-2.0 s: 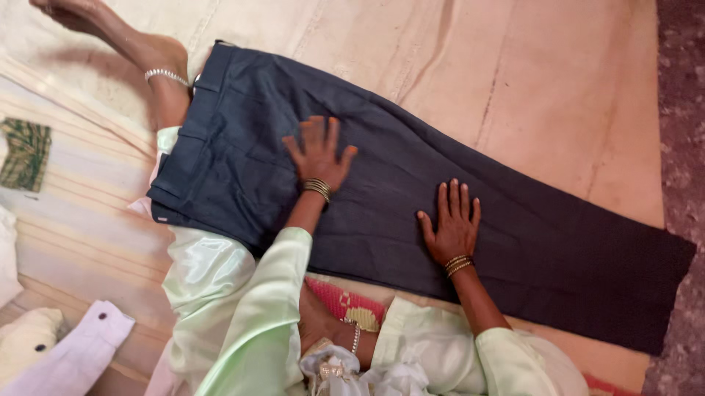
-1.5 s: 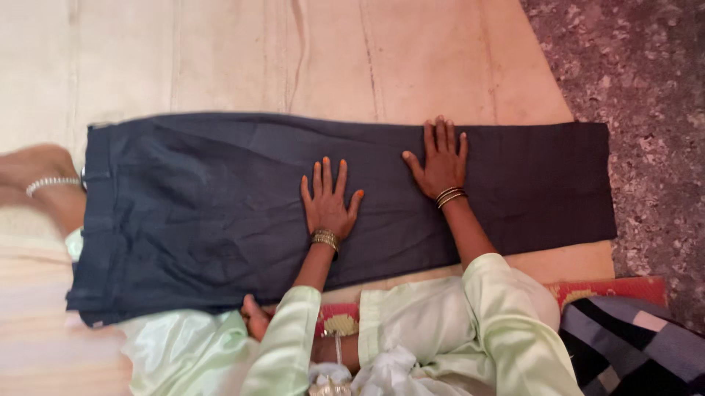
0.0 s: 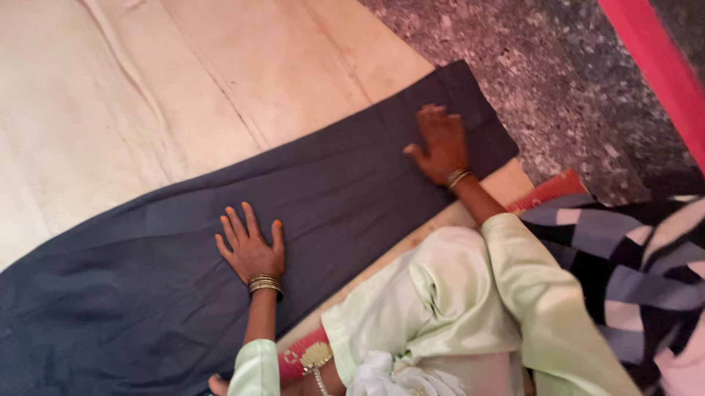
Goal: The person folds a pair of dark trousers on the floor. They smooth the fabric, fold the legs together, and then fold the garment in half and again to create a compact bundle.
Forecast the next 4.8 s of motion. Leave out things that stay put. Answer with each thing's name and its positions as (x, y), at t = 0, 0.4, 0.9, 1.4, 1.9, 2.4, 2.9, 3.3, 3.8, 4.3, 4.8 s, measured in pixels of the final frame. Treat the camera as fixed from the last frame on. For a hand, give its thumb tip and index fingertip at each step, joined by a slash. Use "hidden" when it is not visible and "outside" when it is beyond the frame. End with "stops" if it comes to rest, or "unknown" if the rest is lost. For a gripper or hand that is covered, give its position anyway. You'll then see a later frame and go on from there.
left hand: (276, 222)/(243, 202) (277, 215)/(242, 195) (200, 257)/(155, 252) (238, 251)/(201, 236) (257, 220)/(220, 205) (266, 193)/(236, 174) (309, 171)/(284, 151) (310, 169)/(285, 148) (307, 163)/(281, 143) (306, 161)/(280, 140) (328, 211)/(296, 190)
right hand: (405, 148)/(423, 110) (359, 163)/(375, 127) (341, 164)/(353, 135) (334, 170)/(348, 137) (329, 159)/(341, 124) (335, 152)/(347, 117) (349, 123)/(368, 92) (402, 93)/(428, 61) (397, 145)/(415, 108) (433, 116)/(460, 87) (332, 181)/(343, 144)

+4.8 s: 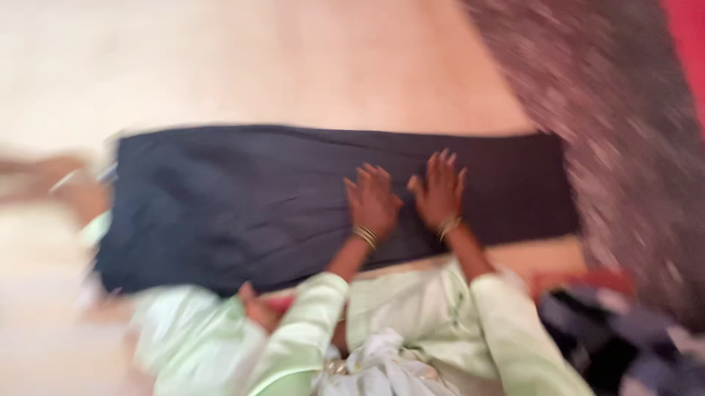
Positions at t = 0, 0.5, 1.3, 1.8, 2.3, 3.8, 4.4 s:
left hand: (396, 204)/(378, 175) (319, 256)/(286, 232) (207, 235)/(155, 223) (155, 245)/(128, 243) (201, 224)/(181, 217) (325, 211)/(307, 184) (331, 216)/(312, 189)
right hand: (413, 180)/(436, 155) (425, 213)/(451, 188) (412, 197)/(438, 178) (412, 188)/(438, 169) (400, 187)/(421, 166) (353, 162)/(379, 136) (345, 169)/(366, 142)

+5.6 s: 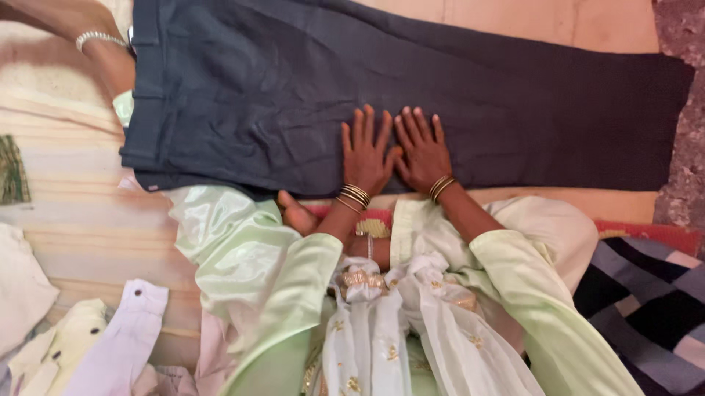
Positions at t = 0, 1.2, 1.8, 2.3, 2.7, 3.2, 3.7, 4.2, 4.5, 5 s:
left hand: (397, 150)/(384, 117) (385, 191)/(388, 177) (411, 193)/(413, 183) (477, 191)/(489, 176) (496, 187)/(504, 180) (454, 158)/(456, 147) (415, 122)/(402, 95) (460, 118)/(454, 78) (465, 107)/(453, 71) (507, 121)/(501, 83)
right hand: (395, 155)/(400, 116) (461, 176)/(450, 161) (464, 182)/(451, 176) (556, 172)/(537, 161) (592, 167)/(579, 156) (474, 165)/(464, 147) (464, 133)/(475, 107) (482, 118)/(510, 83) (500, 107)/(538, 77) (527, 87)/(567, 63)

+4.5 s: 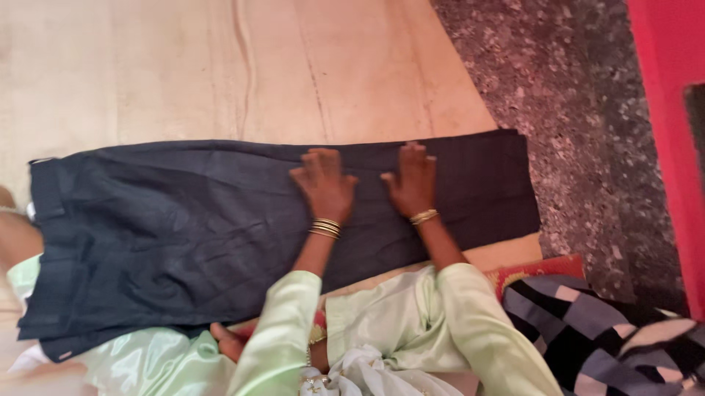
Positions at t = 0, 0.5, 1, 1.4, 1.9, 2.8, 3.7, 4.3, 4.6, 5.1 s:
dark navy trousers: (259, 229) (259, 229) (259, 229) (259, 229) (259, 229) (259, 229) (288, 241) (233, 232) (223, 240) (204, 239)
left hand: (355, 180)/(336, 152) (393, 185)/(379, 156) (393, 186)/(381, 156) (397, 183)/(381, 151) (400, 185)/(381, 150) (390, 182)/(380, 152) (386, 270)/(373, 231) (365, 201)/(357, 198) (363, 207)/(348, 192) (384, 219)/(372, 192)
right hand: (386, 172)/(408, 144) (403, 151)/(427, 129) (443, 138)/(472, 115) (485, 131)/(498, 116) (426, 144)/(440, 126) (484, 174)/(513, 161) (519, 203)/(547, 198) (424, 219)/(434, 201) (403, 210)/(419, 185) (386, 173)/(407, 142)

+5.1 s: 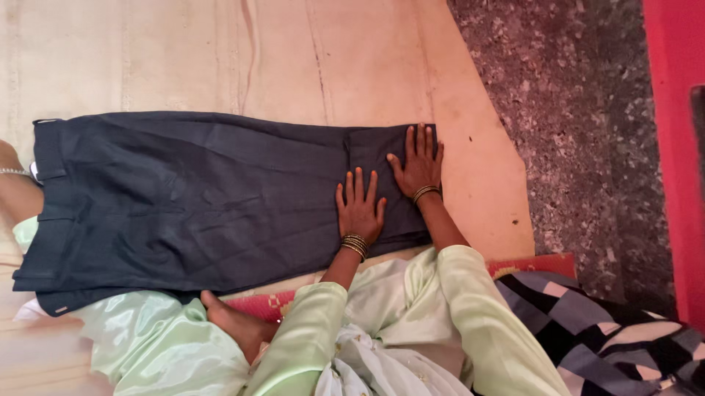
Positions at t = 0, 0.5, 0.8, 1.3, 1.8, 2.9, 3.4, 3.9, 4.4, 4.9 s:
dark navy trousers: (220, 204) (220, 204) (220, 204) (220, 204) (220, 204) (193, 194) (190, 188) (190, 188) (190, 188) (202, 199)
left hand: (382, 199)/(372, 171) (388, 190)/(376, 161) (390, 187)/(378, 158) (396, 171)/(381, 144) (378, 177)/(362, 149) (292, 185)/(275, 175) (305, 190)/(283, 162) (309, 165)/(293, 137) (300, 191)/(282, 164) (297, 245)/(276, 222)
right hand: (388, 155)/(411, 127) (401, 179)/(426, 148) (387, 149)/(407, 117) (401, 168)/(421, 143) (397, 163)/(422, 140) (310, 208)/(330, 179) (311, 186)/(330, 156) (315, 166)/(330, 136) (311, 190)/(328, 162) (339, 211)/(366, 194)

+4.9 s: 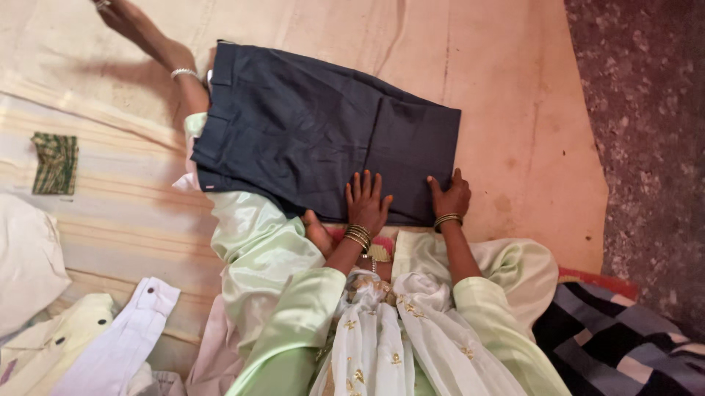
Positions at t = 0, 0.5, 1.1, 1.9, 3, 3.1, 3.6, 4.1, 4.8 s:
dark navy trousers: (322, 141) (286, 131) (299, 138) (346, 154) (346, 154) (346, 154) (339, 168) (311, 158) (319, 154)
left hand: (389, 198)/(376, 175) (310, 160)/(331, 159) (320, 183)/(317, 181) (395, 178)/(382, 150) (394, 166)/(388, 142) (399, 174)/(390, 147) (379, 204)/(365, 176) (282, 159)/(283, 152) (296, 159)/(286, 147)
right hand: (430, 180)/(456, 172) (368, 143)/(376, 127) (364, 182)/(382, 167) (392, 144)/(413, 120) (398, 155)/(417, 136) (404, 167)/(427, 154) (405, 185)/(412, 178) (309, 164)/(322, 142) (309, 189)/(312, 161)

